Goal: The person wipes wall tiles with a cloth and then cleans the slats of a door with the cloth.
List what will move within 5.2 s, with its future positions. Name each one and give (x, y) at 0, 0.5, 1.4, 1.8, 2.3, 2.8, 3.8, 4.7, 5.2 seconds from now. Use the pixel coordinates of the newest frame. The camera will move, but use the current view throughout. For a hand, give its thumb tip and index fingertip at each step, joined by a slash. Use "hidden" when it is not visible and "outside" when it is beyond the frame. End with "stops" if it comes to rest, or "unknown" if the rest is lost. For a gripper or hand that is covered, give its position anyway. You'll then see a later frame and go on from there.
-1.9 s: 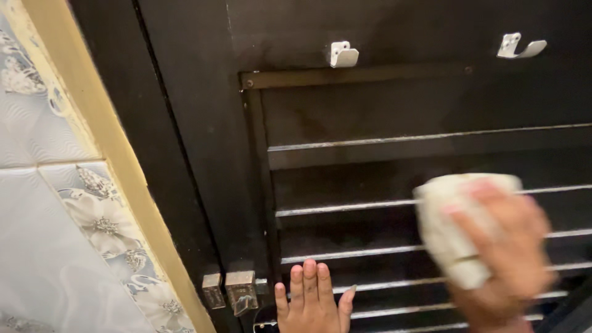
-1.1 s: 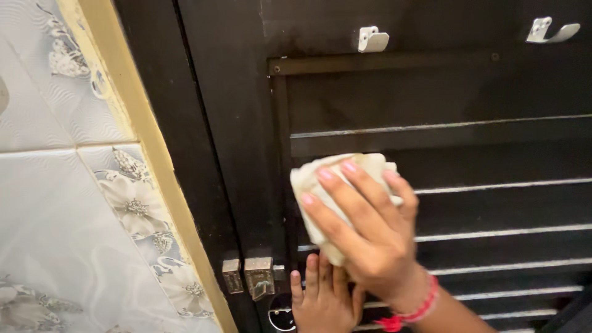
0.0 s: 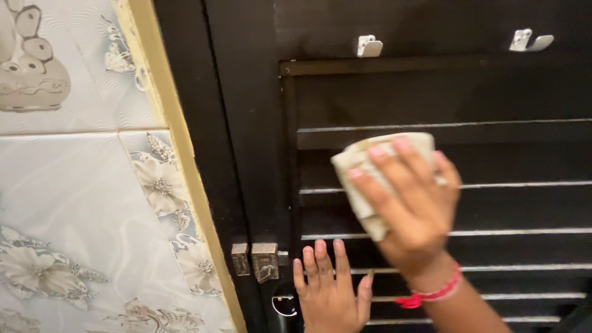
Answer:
off-white cleaning cloth: (381, 174) (470, 126) (469, 119) (337, 124) (479, 150) (532, 244) (575, 241) outside (526, 238)
left hand: (367, 277)/(337, 242) (367, 222)/(342, 182) (374, 226)/(345, 185) (369, 226)/(343, 189) (370, 226)/(343, 186) (371, 234)/(338, 190) (455, 264)/(442, 222) (444, 254)/(430, 216) (438, 253)/(421, 215)
right hand: (360, 191)/(355, 170) (452, 118)/(469, 98) (443, 126)/(460, 95) (308, 143)/(303, 114) (433, 167)/(455, 148) (496, 248)/(516, 228) (544, 246)/(562, 234) (578, 223)/outside (502, 248)/(513, 230)

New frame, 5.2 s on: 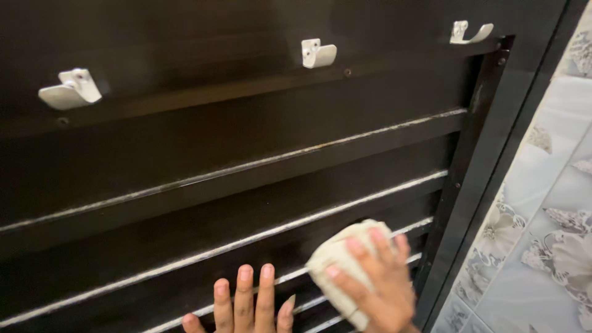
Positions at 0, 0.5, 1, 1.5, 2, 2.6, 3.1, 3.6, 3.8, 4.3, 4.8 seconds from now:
off-white cleaning cloth: (350, 266) (405, 256) (407, 235) (344, 269) (417, 246) (326, 301) (346, 303) (332, 311) (388, 280) outside (358, 279)
left hand: (291, 301)/(264, 266) (295, 307)/(277, 280) (293, 305)/(267, 268) (295, 313)/(262, 273) outside/(221, 327) outside/(208, 325) outside/(206, 329) outside/(206, 328) outside/(204, 329) outside/(201, 332) outside
right hand: (335, 283)/(336, 264) (383, 265)/(398, 249) (381, 250)/(389, 234) (326, 283)/(327, 265) (400, 243)/(409, 229) (310, 312)/(308, 297) (329, 309)/(336, 287) (316, 324)/(320, 300) (371, 282)/(377, 270) outside (350, 268)/(359, 257)

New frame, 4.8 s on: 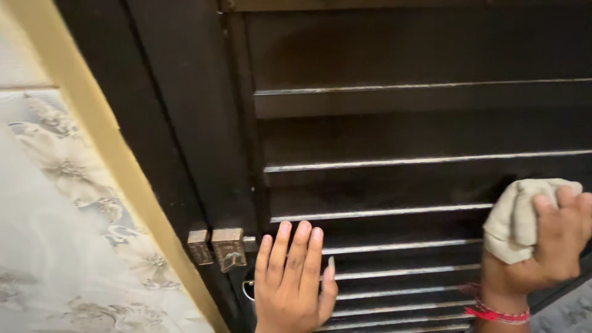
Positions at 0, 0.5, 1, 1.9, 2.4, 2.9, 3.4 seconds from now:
off-white cleaning cloth: (525, 216) (373, 221) (453, 216) (467, 257) (308, 201) (391, 216) (312, 234)
left hand: (328, 267)/(316, 231) (315, 266)/(309, 231) (308, 270)/(300, 238) (298, 282)/(290, 259) (286, 318)/(265, 309) (277, 303)/(251, 299) (267, 317)/(260, 304)
right hand: (515, 204)/(540, 194) (355, 222)/(363, 202) (420, 222)/(440, 203) (401, 207)/(417, 187) (279, 215)/(278, 189) (355, 214)/(366, 201) (285, 245)/(283, 220)

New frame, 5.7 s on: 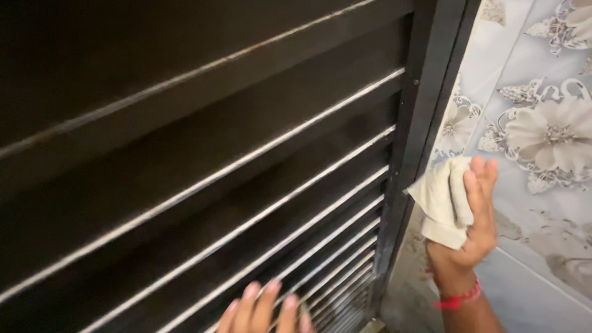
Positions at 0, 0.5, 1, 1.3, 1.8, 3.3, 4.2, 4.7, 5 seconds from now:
off-white cleaning cloth: (446, 200) (423, 182) (418, 185) (439, 123) (411, 202) (416, 197) (455, 168) (416, 207) (423, 206)
left hand: (301, 313)/(290, 297) (363, 243)/(364, 213) (362, 231)/(355, 206) (358, 231)/(354, 205) (360, 230)/(355, 204) (359, 228)/(355, 199) (356, 227)/(349, 202) (356, 224)/(350, 200) (345, 270)/(337, 245)
right hand: (436, 193)/(463, 171) (412, 185)/(431, 170) (397, 192)/(419, 176) (411, 128)/(437, 109) (391, 212)/(402, 200) (402, 211)/(405, 199) (438, 185)/(452, 170) (400, 218)/(404, 206) (405, 213)/(423, 202)

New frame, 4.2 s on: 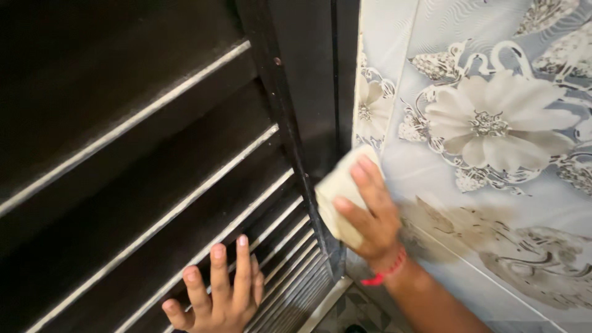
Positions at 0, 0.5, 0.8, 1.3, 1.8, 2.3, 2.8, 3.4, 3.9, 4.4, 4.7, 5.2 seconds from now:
off-white cleaning cloth: (348, 192) (325, 225) (312, 244) (246, 254) (253, 243) (227, 257) (245, 237) (184, 293) (219, 254) (199, 275) (152, 327) (261, 227)
left hand: (252, 264)/(239, 239) (246, 265)/(237, 239) (238, 316)/(227, 291) outside outside outside outside/(130, 330) outside outside outside outside outside
right hand: (333, 211)/(341, 199) (312, 237)/(309, 228) (298, 248)/(306, 244) (232, 258)/(232, 248) (238, 259)/(231, 264) (224, 255)/(215, 243) (236, 247)/(228, 242) (182, 293)/(173, 279) (207, 262)/(197, 261) (196, 266)/(185, 261) outside (249, 229)/(249, 223)

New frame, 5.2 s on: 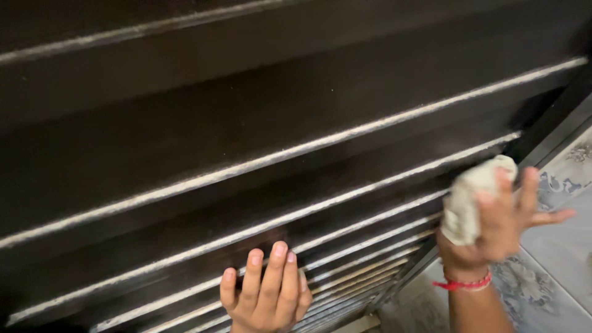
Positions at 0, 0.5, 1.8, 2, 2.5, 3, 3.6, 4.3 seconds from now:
off-white cleaning cloth: (475, 198) (386, 227) (317, 252) (310, 259) (420, 199) (290, 246) (381, 215) (307, 257)
left hand: (298, 276)/(291, 252) (300, 275)/(295, 254) (277, 278)/(260, 268) (271, 281)/(249, 262) (263, 286)/(247, 259) (241, 290)/(219, 270) (239, 292)/(214, 275) (242, 289)/(207, 278)
right hand: (446, 196)/(470, 189) (373, 238)/(380, 215) (299, 270)/(291, 254) (294, 280)/(283, 266) (412, 196)/(421, 184) (273, 254)/(264, 239) (357, 215)/(355, 208) (289, 273)/(277, 258)

